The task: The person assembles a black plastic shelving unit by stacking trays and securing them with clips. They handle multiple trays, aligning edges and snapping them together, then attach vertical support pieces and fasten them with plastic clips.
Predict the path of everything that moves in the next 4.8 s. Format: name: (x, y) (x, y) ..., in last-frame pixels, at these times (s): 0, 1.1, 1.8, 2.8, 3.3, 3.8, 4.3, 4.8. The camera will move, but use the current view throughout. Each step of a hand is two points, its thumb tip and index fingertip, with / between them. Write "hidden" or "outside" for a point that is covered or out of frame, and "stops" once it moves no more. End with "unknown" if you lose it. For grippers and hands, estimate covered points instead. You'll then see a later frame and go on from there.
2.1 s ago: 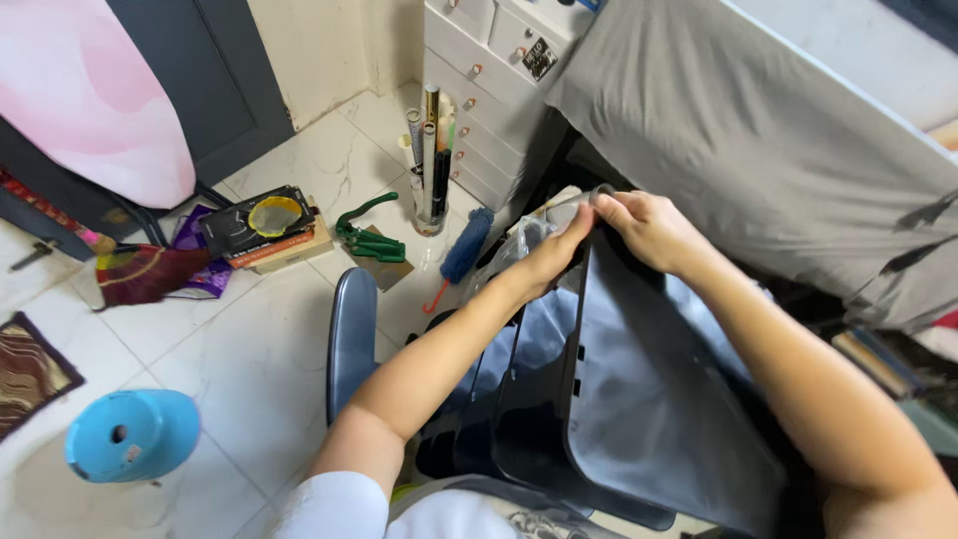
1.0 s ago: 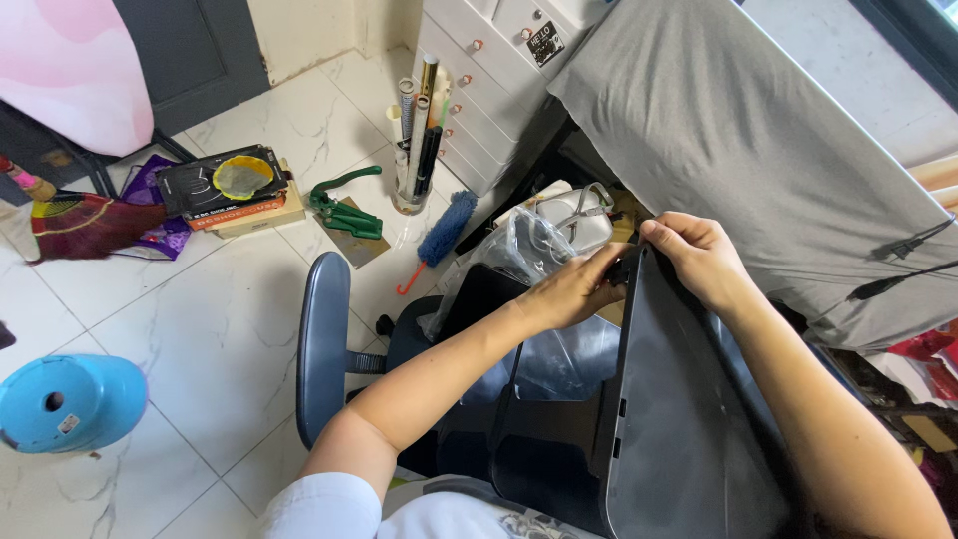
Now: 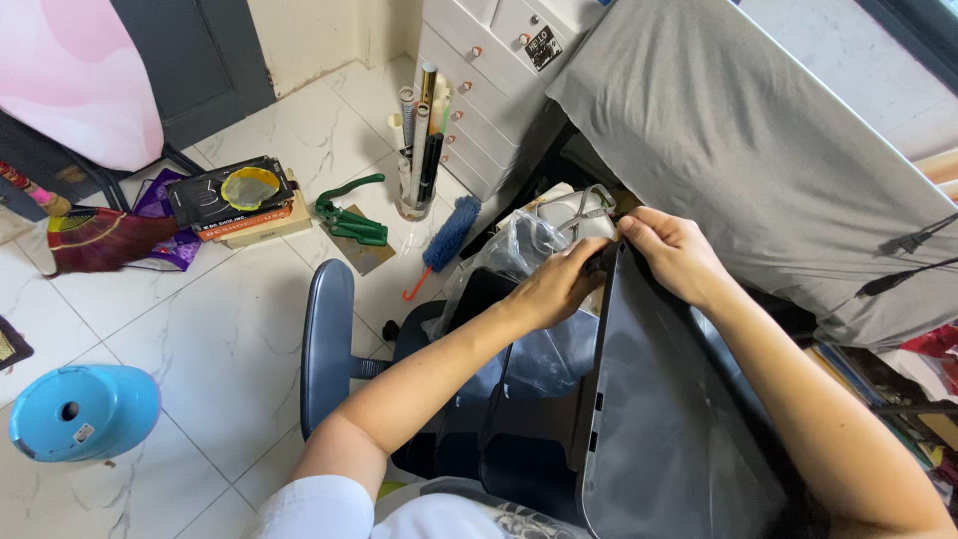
left hand: (605, 273)/(609, 241) (590, 272)/(602, 238) (580, 276)/(598, 243) (570, 275)/(605, 263) (568, 270)/(591, 269) (562, 272)/(586, 271) (563, 260)/(587, 256) (555, 267)/(582, 269)
right hand: (625, 221)/(624, 242) (618, 222)/(623, 245) (607, 231)/(616, 248) (595, 244)/(576, 249) (584, 245)/(579, 261) (583, 245)/(562, 249) (573, 226)/(560, 233) (542, 217)/(536, 223)

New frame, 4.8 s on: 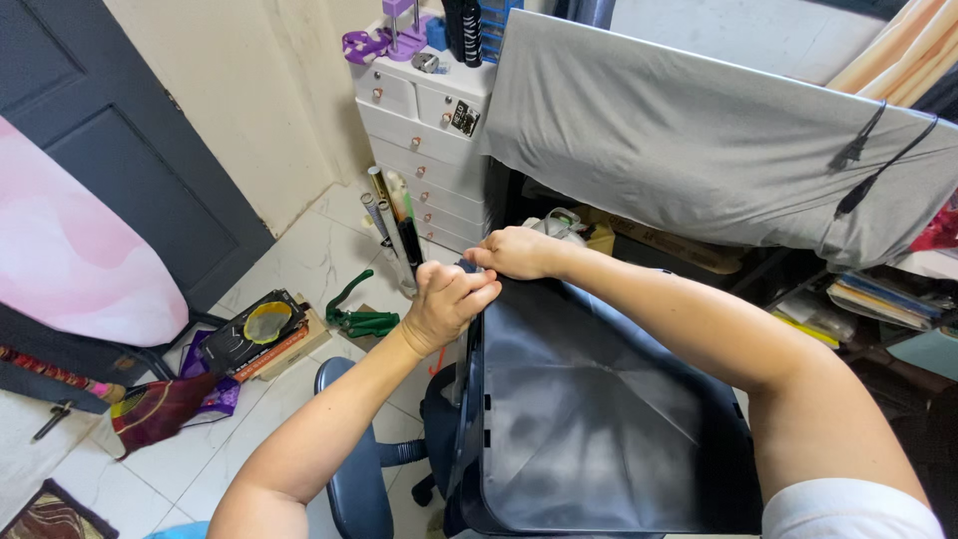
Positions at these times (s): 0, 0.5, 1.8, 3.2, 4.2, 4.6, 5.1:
black plastic shelving unit: (599, 401) (589, 400) (639, 372) (600, 352) (522, 356) (519, 367) (524, 354)
left hand: (482, 292)/(499, 286) (482, 292)/(498, 282) (603, 347)/(642, 314) (501, 290)/(521, 283) (557, 311)/(564, 273) (525, 306)/(533, 279) (513, 310)/(520, 283)
right hand: (470, 255)/(476, 261) (476, 259)/(483, 258) (650, 379)/(666, 366) (729, 385)/(807, 352) (575, 313)/(566, 253) (548, 282)/(529, 256) (533, 268)/(521, 255)

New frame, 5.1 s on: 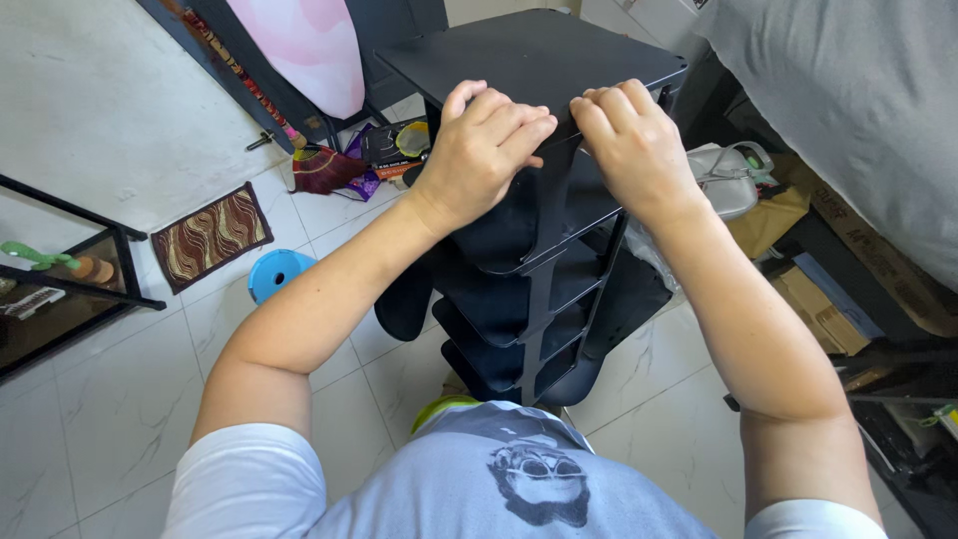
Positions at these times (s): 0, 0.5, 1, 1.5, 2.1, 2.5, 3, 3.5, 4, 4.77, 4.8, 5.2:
black plastic shelving unit: (527, 210) (528, 211) (517, 211) (534, 205) (533, 205) (529, 198) (529, 195) (524, 201) (533, 222) (561, 191) (562, 192) (537, 190)
left hand: (536, 156)/(551, 122) (535, 119)/(543, 70) (515, 238)/(514, 204) (512, 220)/(518, 191) (507, 218)/(510, 189) (512, 226)/(517, 190) (520, 234)/(515, 192) (482, 204)/(469, 184) (452, 217)/(446, 209) (417, 146)/(405, 137) (399, 160)/(383, 154) (555, 232)/(556, 229)
right hand: (589, 128)/(576, 100) (561, 228)/(558, 193) (550, 217)/(544, 179) (553, 206)/(552, 170) (548, 205)/(549, 172) (550, 212)/(552, 176) (552, 216)/(553, 183) (526, 248)/(534, 214) (656, 181)/(634, 182) (653, 205)/(634, 206) (652, 206)/(632, 206) (603, 210)/(582, 205)

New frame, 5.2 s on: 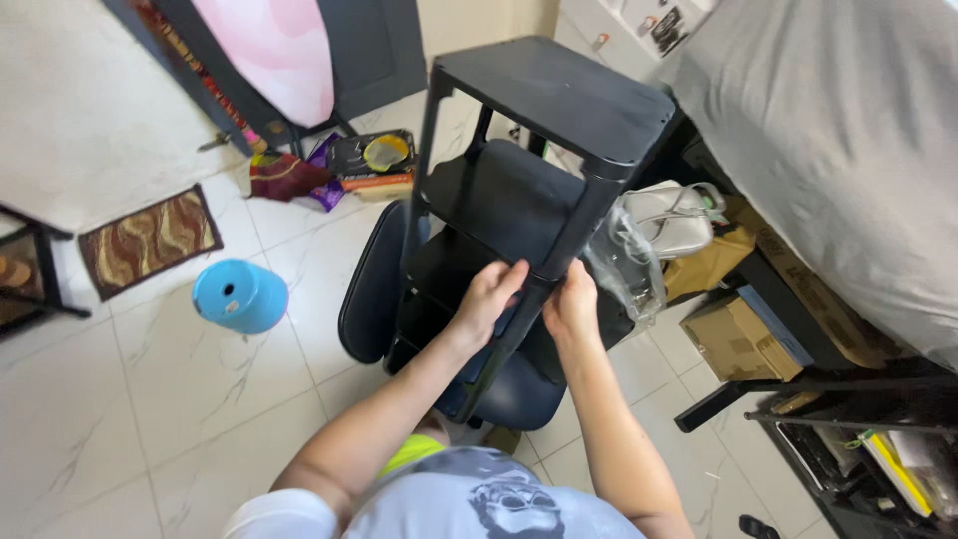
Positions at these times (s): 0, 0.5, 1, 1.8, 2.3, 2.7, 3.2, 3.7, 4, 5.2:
black plastic shelving unit: (509, 225) (478, 219) (480, 219) (485, 216) (482, 198) (479, 214) (474, 207) (452, 223) (449, 222) (458, 225)
black plastic tray: (606, 322) (606, 322) (606, 322) (606, 322) (606, 322) (606, 322) (597, 304) (598, 295) (588, 304) (562, 324)
left hand: (523, 268)/(524, 264) (509, 255)/(511, 261) (508, 259)/(502, 272) (523, 279)/(511, 297) (520, 287)/(510, 298) (498, 267)/(520, 274) (486, 261)/(515, 269) (448, 292)/(475, 296) (442, 298)/(469, 301) (463, 305)/(494, 312)
right hand: (570, 250)/(551, 243) (545, 243)/(518, 253) (544, 254)/(524, 255) (545, 138)/(564, 141) (554, 148)/(558, 143) (635, 249)/(640, 240) (583, 322)/(606, 325) (605, 318)/(614, 309) (598, 332)/(617, 327) (542, 294)/(548, 262)

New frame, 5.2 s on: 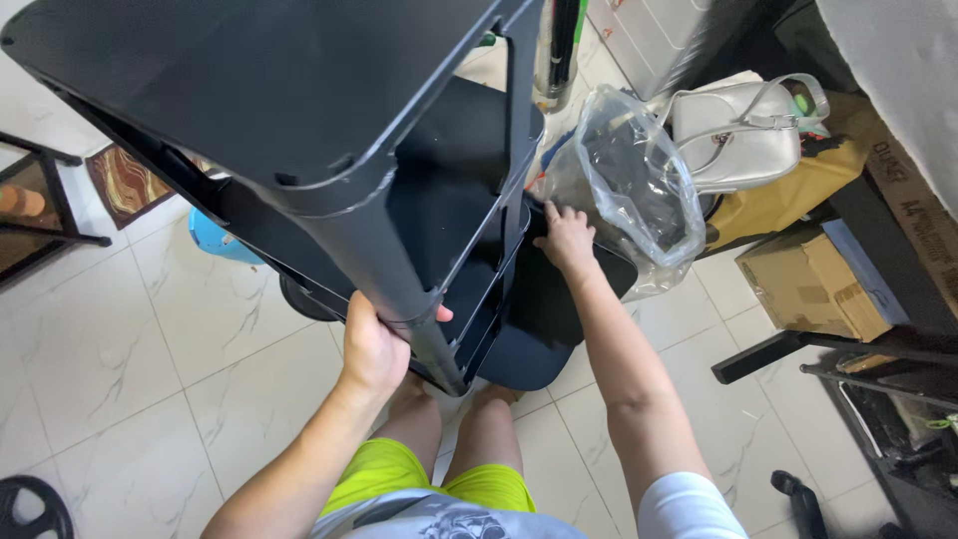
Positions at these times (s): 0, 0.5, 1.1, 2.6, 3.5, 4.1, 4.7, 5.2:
black plastic shelving unit: (367, 172) (370, 159) (376, 161) (376, 153) (414, 161) (382, 171) (444, 162) (457, 193)
clear plastic bag: (629, 187) (604, 214) (625, 195) (616, 213) (648, 221) (634, 208) (624, 263) hidden
bundle of black plastic supports: hidden hidden hidden hidden (638, 220) (635, 219) (646, 206) (706, 234)
left hand: (375, 282)/(419, 291) (380, 285)/(423, 295) (386, 284)/(423, 296) (397, 258)/(438, 263) (459, 217)/(496, 239) (422, 262)/(464, 282) (458, 339)/(485, 353) (436, 375)/(455, 371)
right hand: (539, 246)/(550, 206) (586, 252)/(606, 229) (619, 243)/(618, 249) (573, 249)/(571, 242) (639, 237)/(631, 215) (627, 204)/(637, 184) (632, 235)/(652, 178) (668, 232)/(730, 210)

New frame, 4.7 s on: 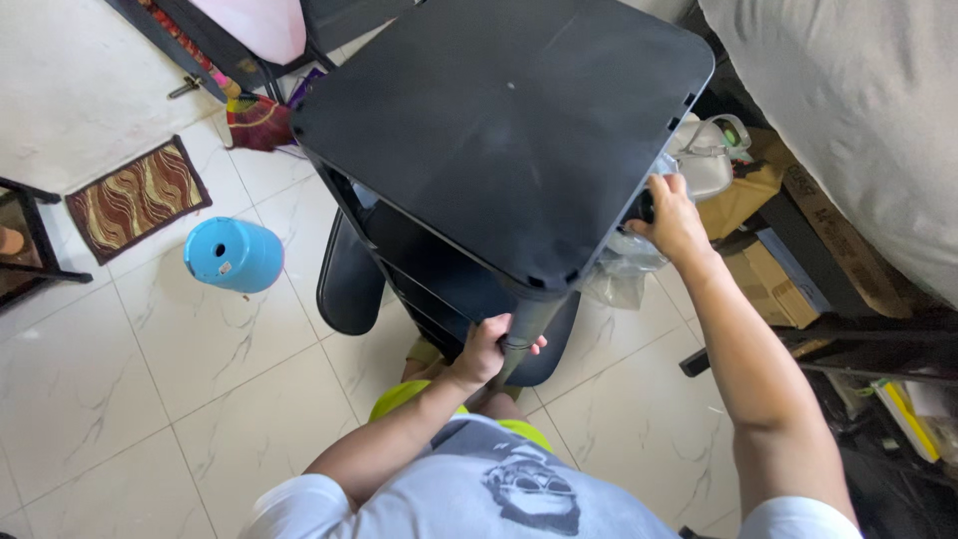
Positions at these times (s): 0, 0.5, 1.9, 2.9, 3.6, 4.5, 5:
black plastic shelving unit: (486, 180) (500, 205) (450, 333) stops
bundle of black plastic supports: (642, 207) (697, 222) (518, 263) (601, 205) (576, 207) (549, 228) (511, 244)
left hand: (514, 327)/(534, 338) (501, 358)/(512, 356) (343, 246)/(349, 178) (519, 275)/(541, 161) (499, 260)/(530, 225) (480, 245)/(510, 226) (505, 218)/(517, 197)
right hand: (633, 231)/(646, 184) (668, 224)/(713, 202) (558, 312)/(596, 252) (587, 272)/(633, 231) (576, 240)/(567, 246) (534, 254)/(550, 247) (525, 260)/(549, 248)

